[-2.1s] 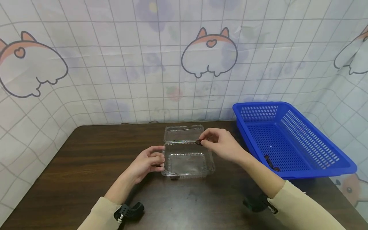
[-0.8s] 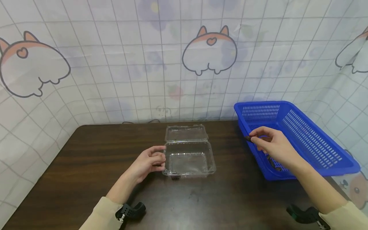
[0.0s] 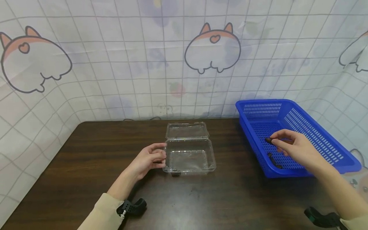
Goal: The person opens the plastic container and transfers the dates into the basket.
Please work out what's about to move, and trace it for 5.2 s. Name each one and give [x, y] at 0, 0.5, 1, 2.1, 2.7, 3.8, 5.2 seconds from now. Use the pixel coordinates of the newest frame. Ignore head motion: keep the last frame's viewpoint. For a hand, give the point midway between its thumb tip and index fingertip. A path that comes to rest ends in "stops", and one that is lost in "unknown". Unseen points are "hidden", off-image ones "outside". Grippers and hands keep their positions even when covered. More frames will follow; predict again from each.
dark red date: [269, 140] [271, 148] [271, 156] stops
right hand: [267, 139] [270, 145] [265, 140] [208, 147] [195, 151] [179, 161] [176, 168]

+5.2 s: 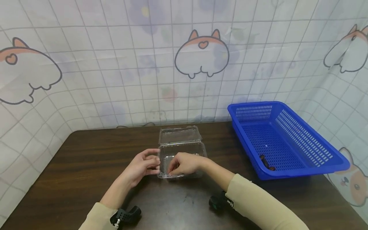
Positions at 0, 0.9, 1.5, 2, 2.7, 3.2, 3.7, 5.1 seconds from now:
dark red date: hidden hidden [171, 174] [171, 167] [175, 156] [183, 150] [196, 145] [261, 139]
right hand: [169, 173] [172, 173] [171, 171] [171, 165] [174, 151] [182, 145] [194, 141] [257, 135]

